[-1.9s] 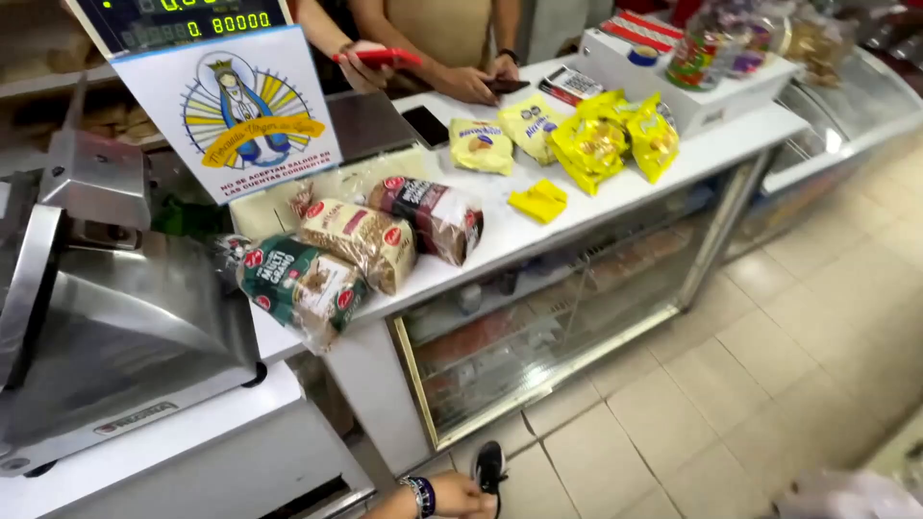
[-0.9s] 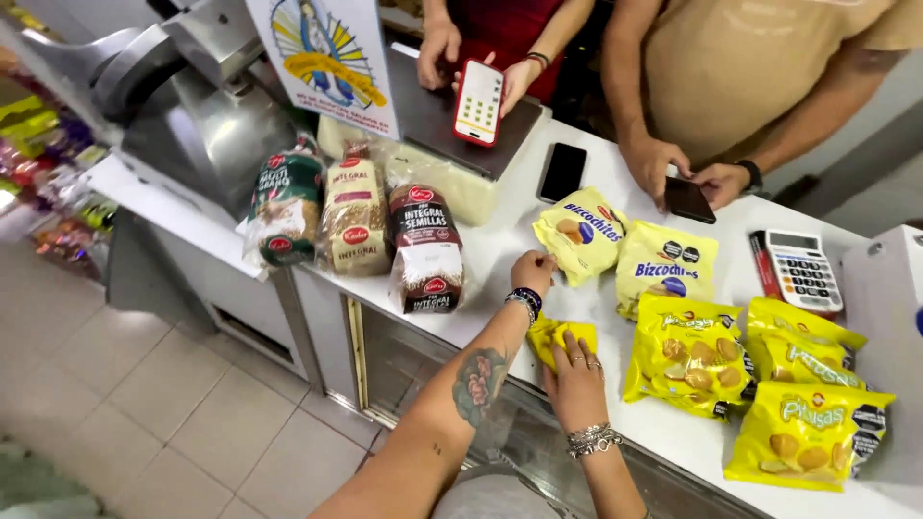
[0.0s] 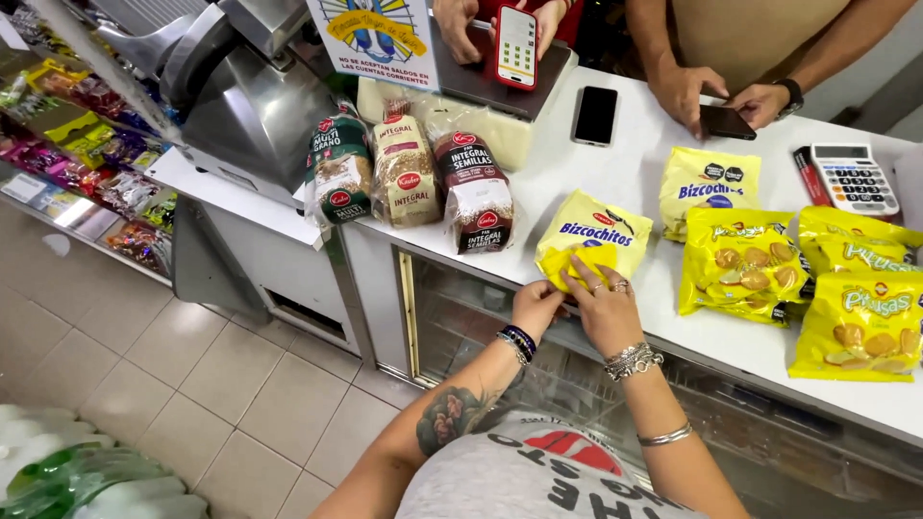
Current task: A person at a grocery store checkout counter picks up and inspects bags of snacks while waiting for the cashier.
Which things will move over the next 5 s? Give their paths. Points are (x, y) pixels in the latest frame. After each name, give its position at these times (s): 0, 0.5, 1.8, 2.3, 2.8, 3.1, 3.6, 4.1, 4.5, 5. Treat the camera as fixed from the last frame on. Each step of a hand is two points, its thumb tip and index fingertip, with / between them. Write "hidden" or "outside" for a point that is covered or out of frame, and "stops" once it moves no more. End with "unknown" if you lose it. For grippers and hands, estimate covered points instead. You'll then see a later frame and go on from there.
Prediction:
pale yellow Bizcochitos snack bag: (594, 238) (596, 240) (588, 247) (582, 278) (566, 279) (572, 275) (600, 272) (581, 270) (572, 272) (581, 267)
yellow cleaning cloth: (577, 265) (593, 280) (580, 255) (561, 261) (595, 228) (643, 225) (537, 263) (557, 226) (580, 217) (610, 229)
left hand: (566, 293)/(569, 300) (566, 293)/(568, 300) (563, 283)/(559, 296) (556, 307)/(556, 305) (546, 312)/(546, 305) (540, 292)/(538, 285) (525, 278)/(530, 273) (532, 283)/(536, 278) (527, 282)/(519, 278) (611, 284)/(582, 235)
right hand: (583, 296)/(565, 275) (587, 314)/(577, 289) (581, 266)/(592, 237) (549, 281)/(543, 250) (585, 233)/(591, 213) (633, 223)/(644, 211) (536, 275)/(548, 247) (556, 263)/(545, 227) (587, 225)/(576, 211) (617, 240)/(613, 220)

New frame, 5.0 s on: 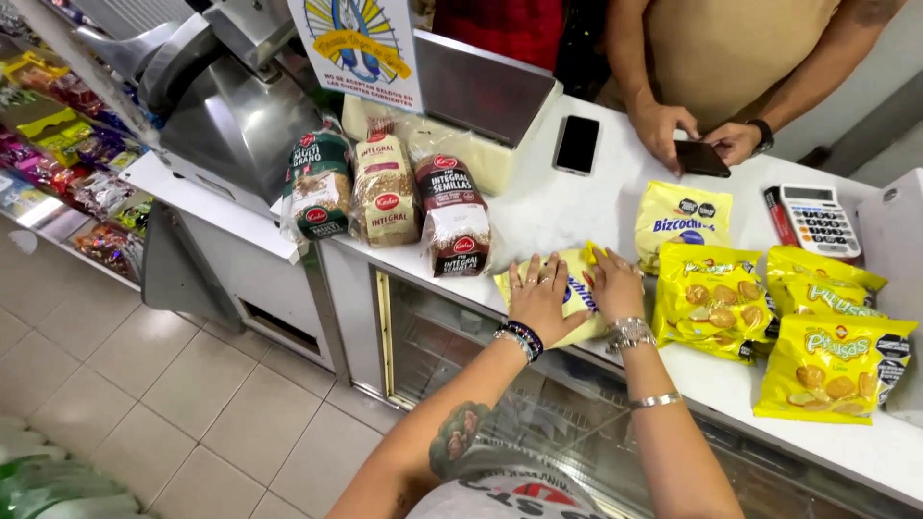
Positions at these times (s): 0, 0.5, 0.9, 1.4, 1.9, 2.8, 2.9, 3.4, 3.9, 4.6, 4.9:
pale yellow Bizcochitos snack bag: (560, 296) (565, 298) (562, 301) (571, 298) (567, 293) (569, 294) (571, 295) (580, 298) (576, 281) (574, 299) (575, 296)
yellow cleaning cloth: (591, 257) (620, 304) (604, 296) (623, 298) (582, 304) (535, 341) (544, 339) (639, 355) (587, 292) (555, 245) (605, 253)
left hand: (589, 313)/(563, 262) (590, 330)/(571, 270) (593, 326)/(571, 272) (587, 283)/(560, 252) (578, 278)/(583, 265) (590, 293)/(589, 261) (592, 294)/(591, 260) (593, 301)/(603, 269) (599, 332)/(587, 280) stops
right hand: (598, 268)/(595, 248) (631, 317)/(617, 295) (614, 318)/(603, 291) (627, 322)/(626, 294) (591, 321)/(579, 301) (551, 354)/(531, 336) (567, 357)/(548, 335) (654, 382)/(647, 350) (599, 320)/(600, 291) (578, 254)/(556, 248) (615, 276)/(600, 257)

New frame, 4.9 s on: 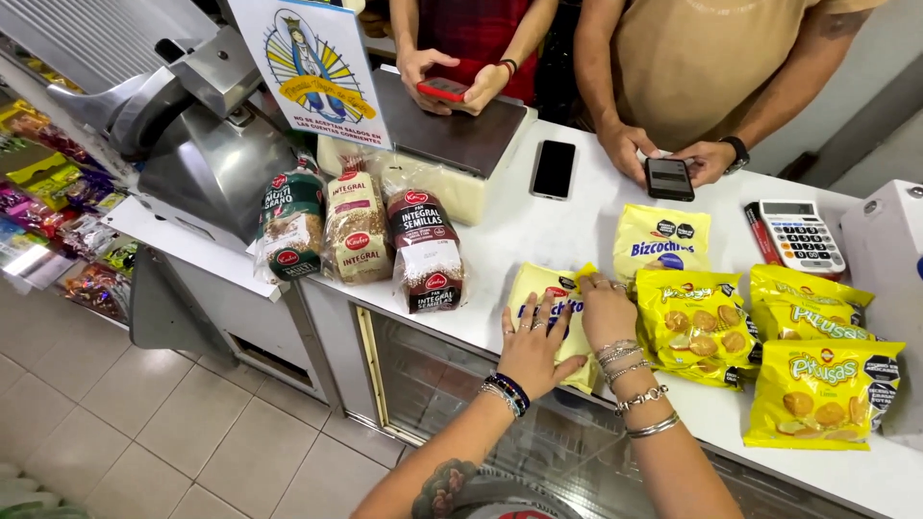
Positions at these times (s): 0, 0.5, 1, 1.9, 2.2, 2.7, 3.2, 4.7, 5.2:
pale yellow Bizcochitos snack bag: (554, 323) (556, 314) (558, 324) (561, 320) (551, 321) (563, 322) (562, 329) (562, 306) (558, 305)
yellow cleaning cloth: (586, 275) (592, 338) (629, 423) (623, 419) (622, 386) (501, 321) (513, 363) (508, 319) (523, 353)
left hand: (585, 357)/(569, 305) (581, 354)/(565, 304) (586, 389)/(586, 317) (514, 299)/(531, 296) (509, 335)/(487, 299) (513, 362)/(495, 313) (501, 364)/(494, 307) (501, 341)/(496, 309) (505, 328)/(500, 300)
right hand: (596, 299)/(581, 279) (597, 365)/(595, 335) (638, 427)/(636, 410) (625, 426)/(627, 412) (616, 395)/(633, 378) (515, 352)/(494, 325) (537, 384)/(507, 367) (517, 334)/(502, 325) (561, 366)/(523, 356)

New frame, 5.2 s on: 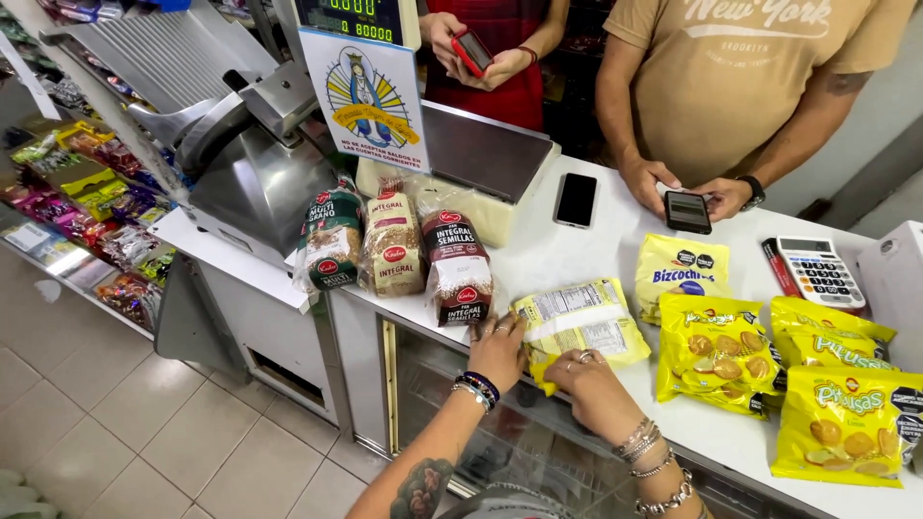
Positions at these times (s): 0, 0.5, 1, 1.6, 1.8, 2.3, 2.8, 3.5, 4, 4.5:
yellow cleaning cloth: (545, 372) (551, 325) (566, 329) (568, 326) (552, 313) (597, 287) (611, 364) (544, 325) (584, 378) (588, 382)
left hand: (527, 348)/(523, 320) (531, 349)/(521, 319) (536, 308)/(539, 328) (573, 358)/(554, 302) (571, 357)/(546, 295) (581, 360)/(542, 295) (577, 362)/(540, 297) (550, 354)/(529, 290) (587, 331)/(545, 283) (564, 281)/(566, 284)
right hand: (582, 387)/(545, 374) (565, 349)/(543, 331) (586, 347)/(561, 334) (579, 351)/(564, 320) (566, 340)/(544, 317) (599, 308)/(585, 286) (622, 388)/(604, 359) (549, 355)/(531, 334) (604, 406)/(578, 382) (587, 413)/(579, 385)

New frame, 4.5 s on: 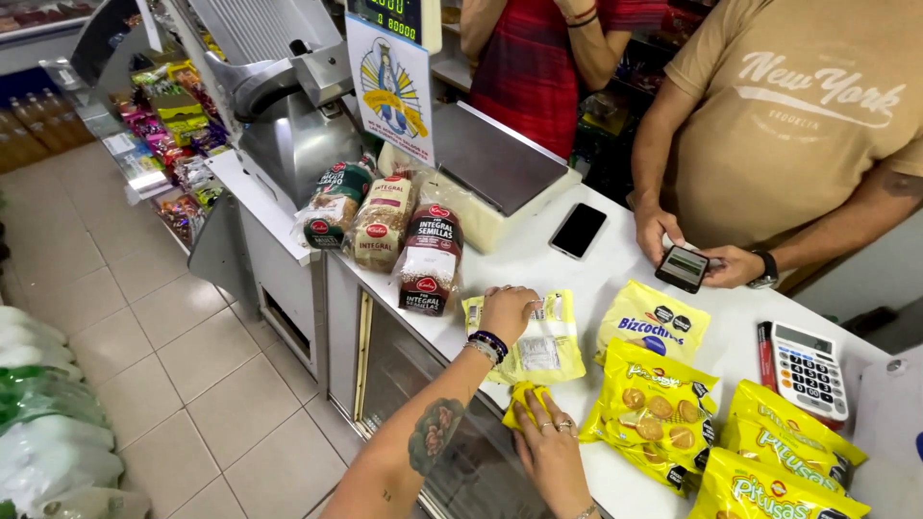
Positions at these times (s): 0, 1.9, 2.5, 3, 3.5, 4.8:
pale yellow Bizcochitos snack bag: (531, 337) outside outside outside outside outside
left hand: (536, 303)/(538, 306) outside outside outside outside/(7, 298) outside
right hand: (515, 433)/(515, 404) (37, 275)/(37, 262) outside outside outside outside

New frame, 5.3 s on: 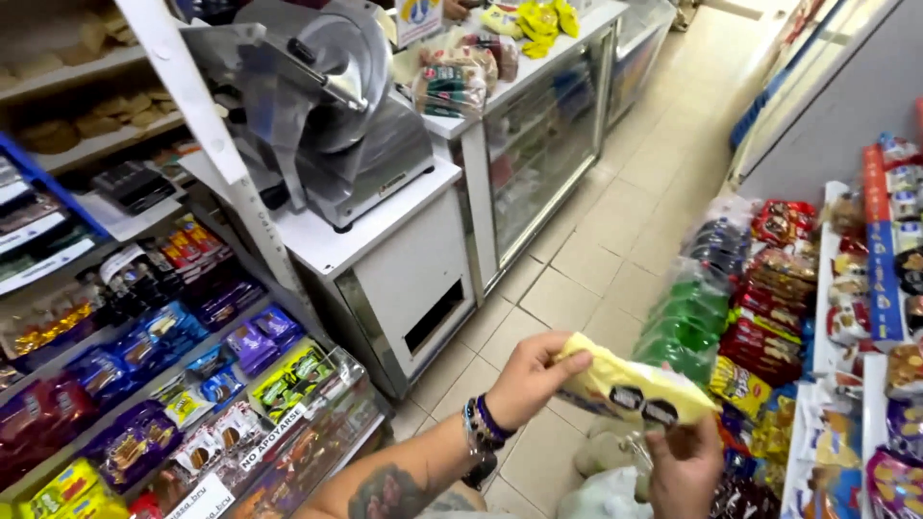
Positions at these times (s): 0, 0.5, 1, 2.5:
pale yellow Bizcochitos snack bag: (635, 386) (585, 411) (569, 429) outside
left hand: (592, 358)/(596, 364) (555, 373)/(563, 366) (573, 371)/(563, 377) outside
right hand: (651, 432)/(673, 384) (618, 419)/(616, 414) (609, 427)/(614, 420) outside

